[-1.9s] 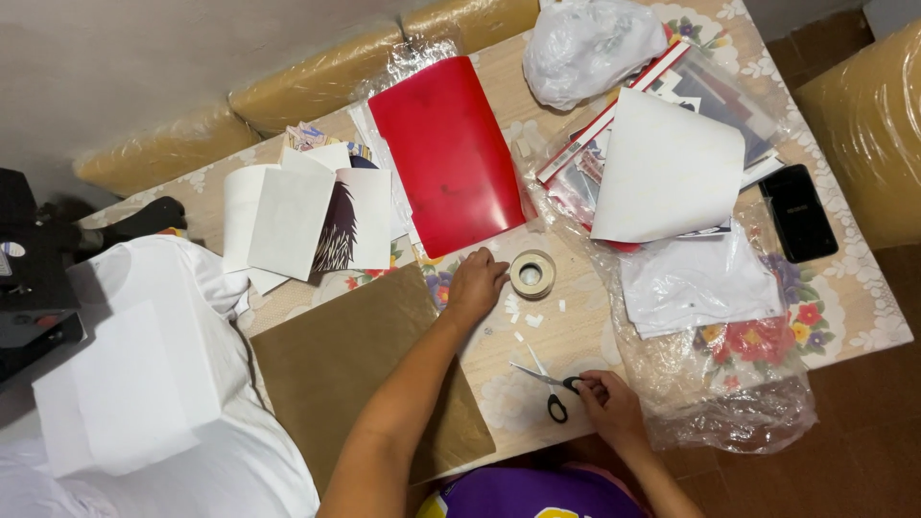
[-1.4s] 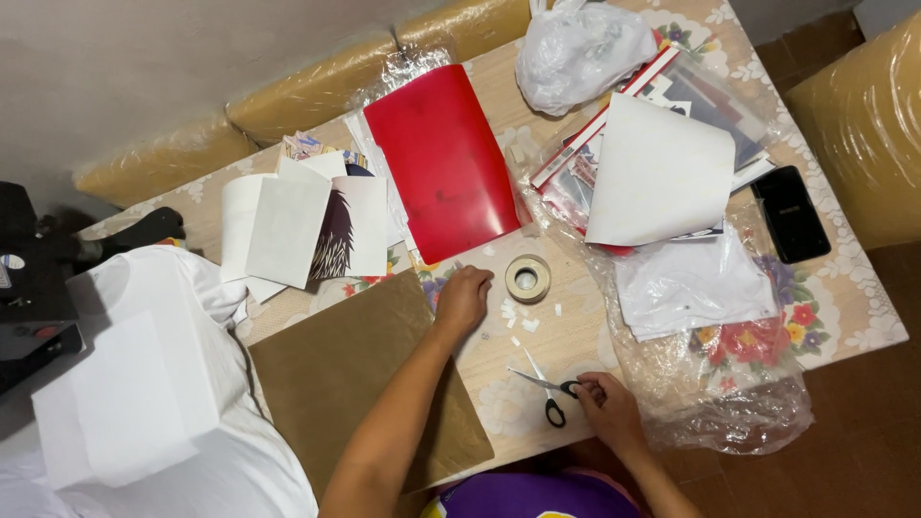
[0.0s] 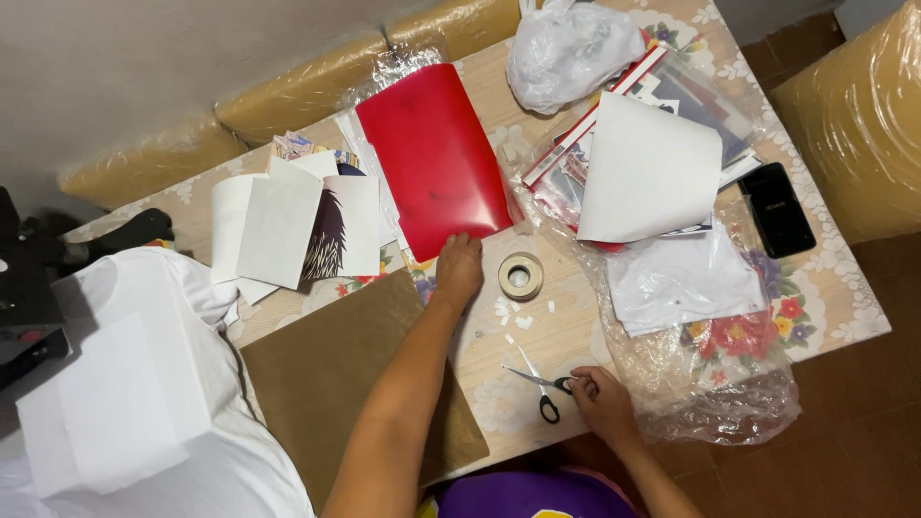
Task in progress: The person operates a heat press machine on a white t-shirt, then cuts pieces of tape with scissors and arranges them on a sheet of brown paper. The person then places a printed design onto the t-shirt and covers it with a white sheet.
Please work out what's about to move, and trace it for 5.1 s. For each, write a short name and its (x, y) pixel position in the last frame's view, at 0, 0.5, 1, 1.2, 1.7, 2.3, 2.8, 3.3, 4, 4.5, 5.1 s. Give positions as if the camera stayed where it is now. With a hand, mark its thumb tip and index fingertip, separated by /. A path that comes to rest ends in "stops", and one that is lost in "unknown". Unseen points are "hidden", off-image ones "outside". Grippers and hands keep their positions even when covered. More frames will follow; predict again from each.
left hand: (466, 258)/(474, 256) (468, 262)/(475, 259) (506, 262)/(507, 270) (501, 270)/(514, 266) (481, 304)/(486, 295) (506, 323)/(502, 306) (506, 333)/(503, 324) (511, 334)/(513, 334) (498, 324)/(500, 321) (509, 329)/(512, 323) (505, 313)/(496, 309)
right hand: (572, 383)/(571, 377) (572, 382)/(572, 376) (569, 382)/(567, 375) (569, 382)/(569, 376) (554, 344)/(558, 334) (522, 333)/(524, 322) (519, 333)/(524, 330) (519, 340)/(517, 332) (525, 331)/(524, 320) (516, 334)/(521, 319) (532, 327)/(530, 322)

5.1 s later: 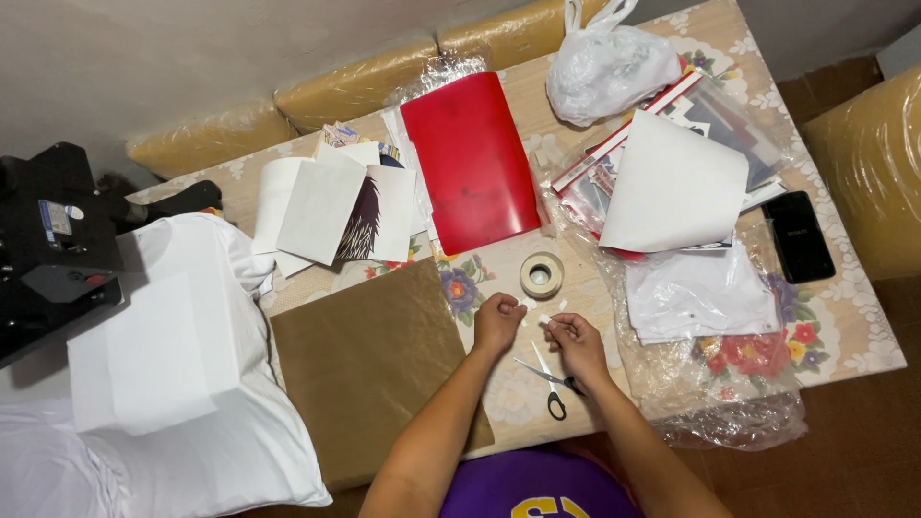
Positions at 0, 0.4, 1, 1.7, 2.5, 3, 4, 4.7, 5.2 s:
small white tape piece: (544, 319) (539, 326) (522, 353) (450, 422) (365, 495) (411, 420) (537, 373) (529, 372) (437, 372)
left hand: (526, 309)/(517, 304) (532, 323)/(538, 326) (510, 353)/(517, 355) (446, 417)/(452, 409) (354, 505)/(361, 499) (393, 436)/(396, 436) (503, 257)/(510, 261) (504, 272)/(518, 268) (425, 370)/(439, 367)
right hand: (551, 323)/(550, 318) (548, 329)/(546, 323) (523, 353)/(534, 341) (443, 439)/(439, 442) (368, 509)/(363, 505) (413, 431)/(416, 425) (545, 375)/(540, 375) (539, 373)/(533, 373) (436, 377)/(434, 374)

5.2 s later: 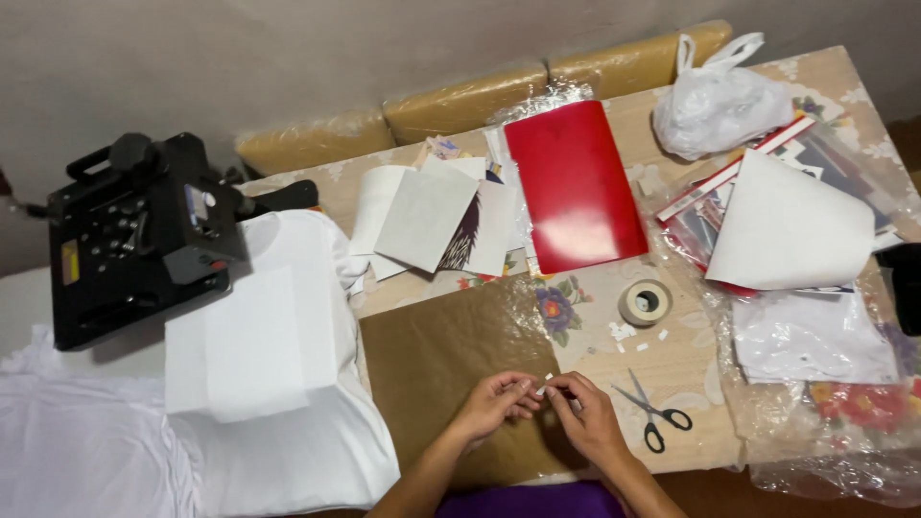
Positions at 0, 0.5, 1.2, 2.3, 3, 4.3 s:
folded printed design sheet: (427, 219) (427, 219) (427, 219) (426, 217) (446, 349) (453, 373)
small white tape piece: (544, 387) (452, 413) (434, 418) (376, 414) (248, 365) hidden
left hand: (529, 384)/(539, 383) (449, 420)/(454, 409) (426, 411)/(428, 398) (388, 440)/(369, 414) (295, 403)/(245, 379) (413, 340)/(361, 307)
right hand: (549, 392)/(543, 388) (449, 432)/(445, 421) (563, 363)/(568, 357) (442, 247)/(446, 245) (478, 428)/(450, 418) (469, 426)/(471, 421)

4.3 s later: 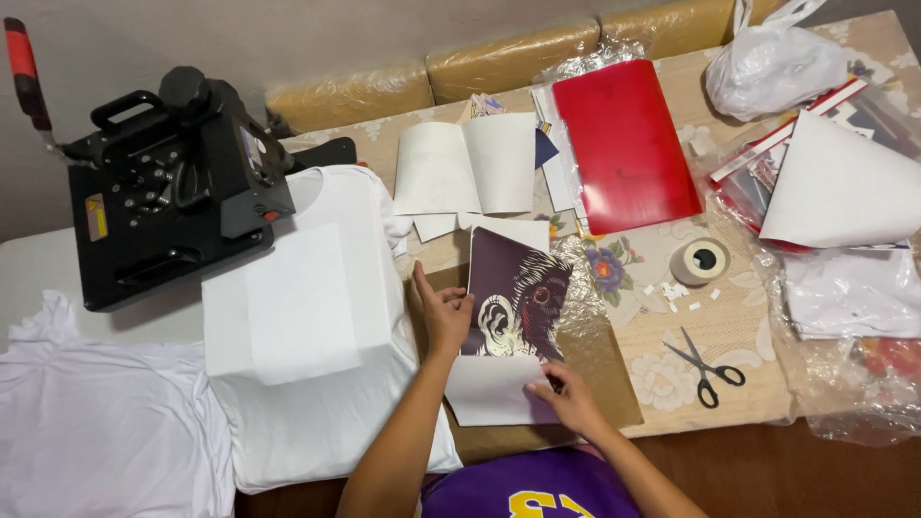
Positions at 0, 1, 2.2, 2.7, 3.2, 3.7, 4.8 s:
folded printed design sheet: (511, 331) (393, 365) (320, 386) (316, 347) (323, 351) (339, 341) (330, 396)
small white tape piece: hidden (168, 229) (357, 285) (382, 291) (367, 301) (200, 319) (192, 352)
left hand: (471, 298)/(416, 265) (286, 258)/(172, 239) (357, 333)/(367, 304) (382, 340)/(392, 308) (379, 343)/(376, 316) (291, 331)/(205, 325) (258, 398)/(176, 369)
right hand: (529, 384)/(528, 379) (522, 487)/(512, 479) outside (444, 428)/(445, 423) (388, 279)/(389, 264) (411, 280)/(411, 257) (440, 364)/(426, 325)

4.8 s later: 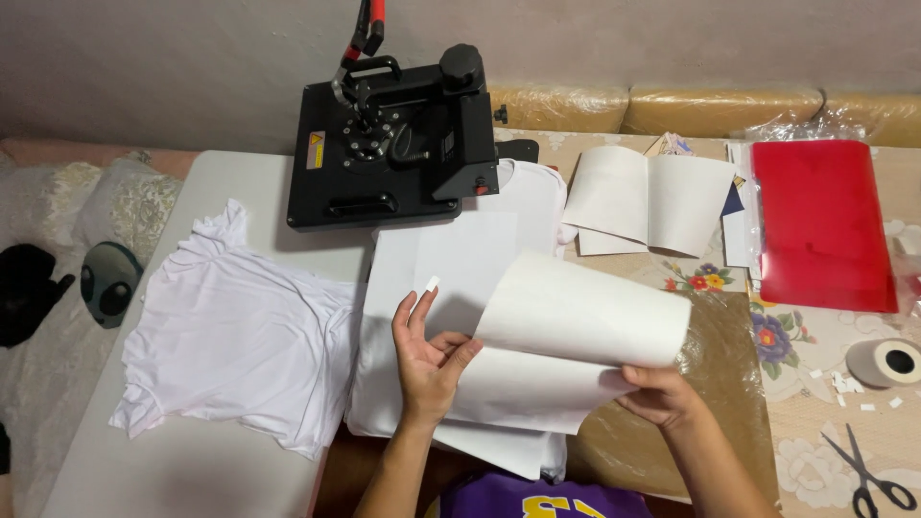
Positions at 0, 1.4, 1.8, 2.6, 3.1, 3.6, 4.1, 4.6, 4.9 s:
folded printed design sheet: (554, 363) (537, 380) (507, 357) (507, 318) (510, 312) (506, 320) stops
left hand: (476, 343)/(412, 294) (471, 362)/(414, 306) (459, 308)/(399, 281) (462, 289)/(416, 268) (465, 280)/(421, 256) (462, 285)/(419, 262) stops
right hand: (622, 370)/(610, 330) (624, 354)/(616, 339) (563, 291)/(569, 266) (549, 243)/(552, 223) (551, 227)/(556, 212) (543, 235)/(550, 215) (542, 238)/(556, 227) (529, 243)/(535, 226) (488, 280)/(492, 247)

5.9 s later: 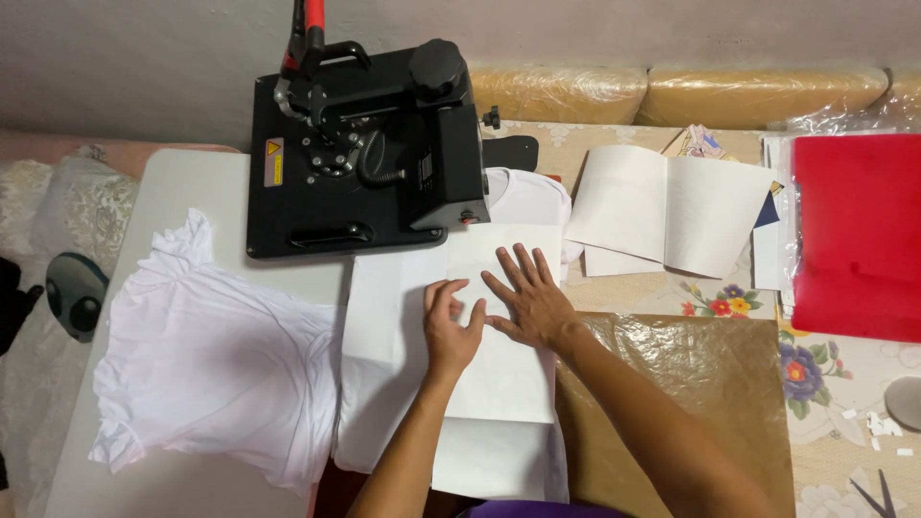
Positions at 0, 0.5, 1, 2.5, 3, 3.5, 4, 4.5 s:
left hand: (481, 303)/(466, 285) (512, 252)/(511, 224) (511, 238)/(501, 219) (519, 229)/(518, 219) (503, 250)/(522, 221) (479, 282)/(497, 252) (501, 352)/(495, 321) (438, 416)/(405, 403)
right hand: (480, 318)/(481, 275) (482, 319)/(480, 278) (484, 317)/(479, 276) (482, 318)/(480, 277) (482, 318)/(480, 275) (479, 319)/(479, 275) (532, 380)/(548, 333) (547, 438)/(556, 407)

